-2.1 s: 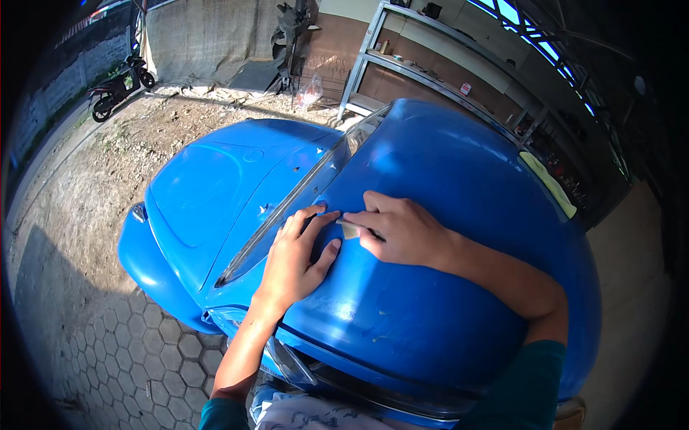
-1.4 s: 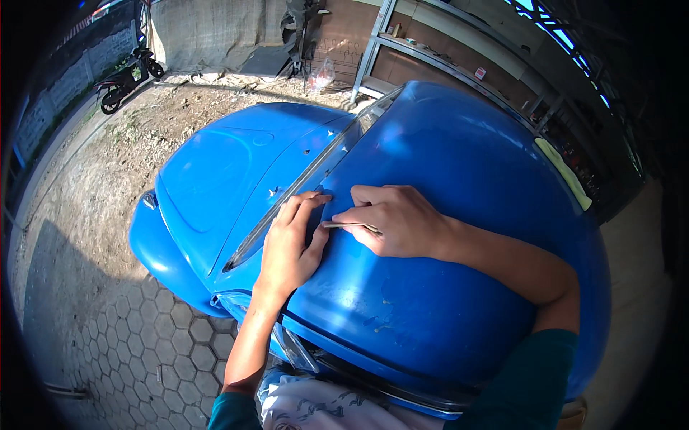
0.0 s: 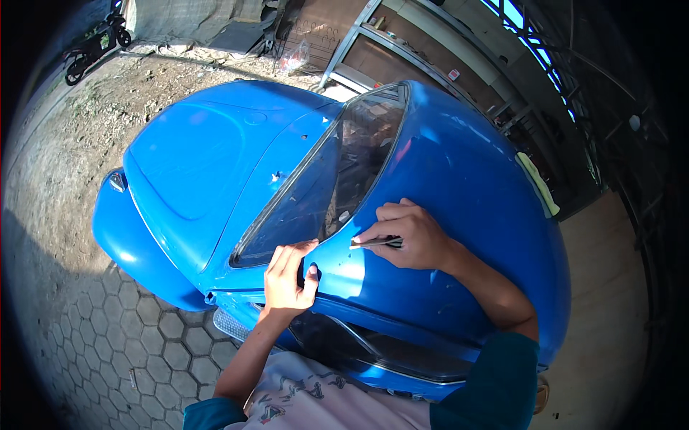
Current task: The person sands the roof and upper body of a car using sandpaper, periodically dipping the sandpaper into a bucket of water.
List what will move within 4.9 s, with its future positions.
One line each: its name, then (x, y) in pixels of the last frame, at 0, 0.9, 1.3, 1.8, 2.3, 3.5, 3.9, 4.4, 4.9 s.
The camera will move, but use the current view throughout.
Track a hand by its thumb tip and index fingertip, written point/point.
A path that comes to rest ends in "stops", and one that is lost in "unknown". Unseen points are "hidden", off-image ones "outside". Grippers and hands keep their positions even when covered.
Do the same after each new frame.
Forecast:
folded gray-brown sandpaper: (375, 243) (439, 302) (498, 327) (481, 309) (487, 315) (353, 250) (395, 232) (386, 250) (399, 253)
left hand: (312, 267)/(312, 247) (301, 266)/(300, 248) (283, 260)/(284, 239) (248, 228)/(257, 212) (287, 224)/(274, 198) (321, 270)/(335, 241) (320, 268)/(329, 237) (312, 256)/(320, 225) (389, 271)/(419, 242)
right hand: (373, 235)/(364, 228) (450, 306)/(448, 291) (494, 337)/(504, 329) (475, 321)/(481, 313) (488, 322)/(492, 317) (345, 265)/(348, 256) (396, 243)/(400, 233) (376, 264)/(380, 250) (398, 271)/(401, 259)

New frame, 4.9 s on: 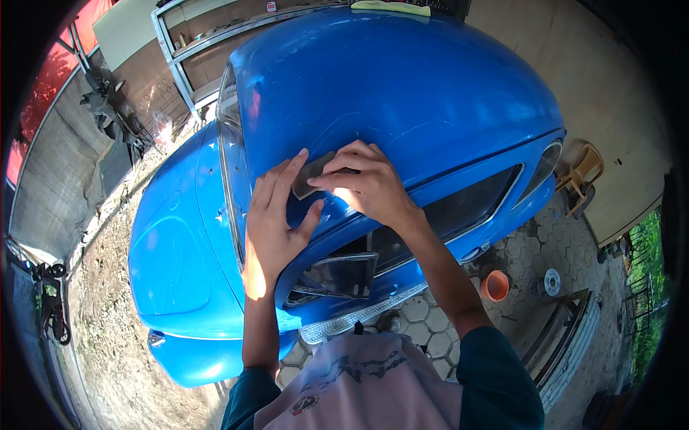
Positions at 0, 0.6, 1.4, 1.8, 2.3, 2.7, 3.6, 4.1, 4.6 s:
folded gray-brown sandpaper: (311, 176) (305, 162) (287, 127) (297, 160) (335, 175) (343, 199) (398, 172) (324, 207) (313, 210)
left hand: (311, 197)/(300, 159) (287, 192)/(292, 166) (318, 152)/(309, 117) (336, 193)/(322, 149) (389, 221)/(370, 166) (371, 227)/(361, 191) (409, 189)/(406, 178) (325, 221)/(322, 217) (306, 227)/(304, 226)
right hand: (328, 187)/(315, 179) (419, 162)/(416, 148) (446, 174)/(445, 170) (444, 177)/(443, 169) (483, 155)/(485, 151) (502, 145)/(504, 146) (502, 147)/(499, 142) (501, 143)/(499, 142) (498, 134)/(498, 140)

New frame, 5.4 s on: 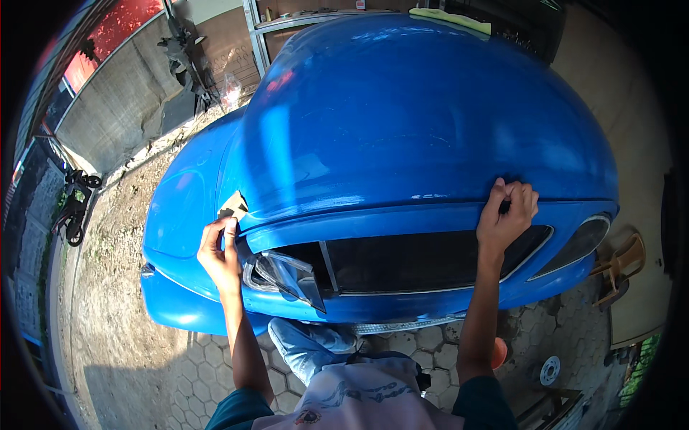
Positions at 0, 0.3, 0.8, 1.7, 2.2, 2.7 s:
folded gray-brown sandpaper: (233, 209) (258, 160) (270, 141) (292, 113) (309, 102) (334, 106)
left hand: (234, 219)/(234, 218) (259, 179)/(254, 176) (274, 162)/(271, 138) (312, 132)/(320, 99) (342, 119)/(346, 88) (361, 123)/(365, 93)

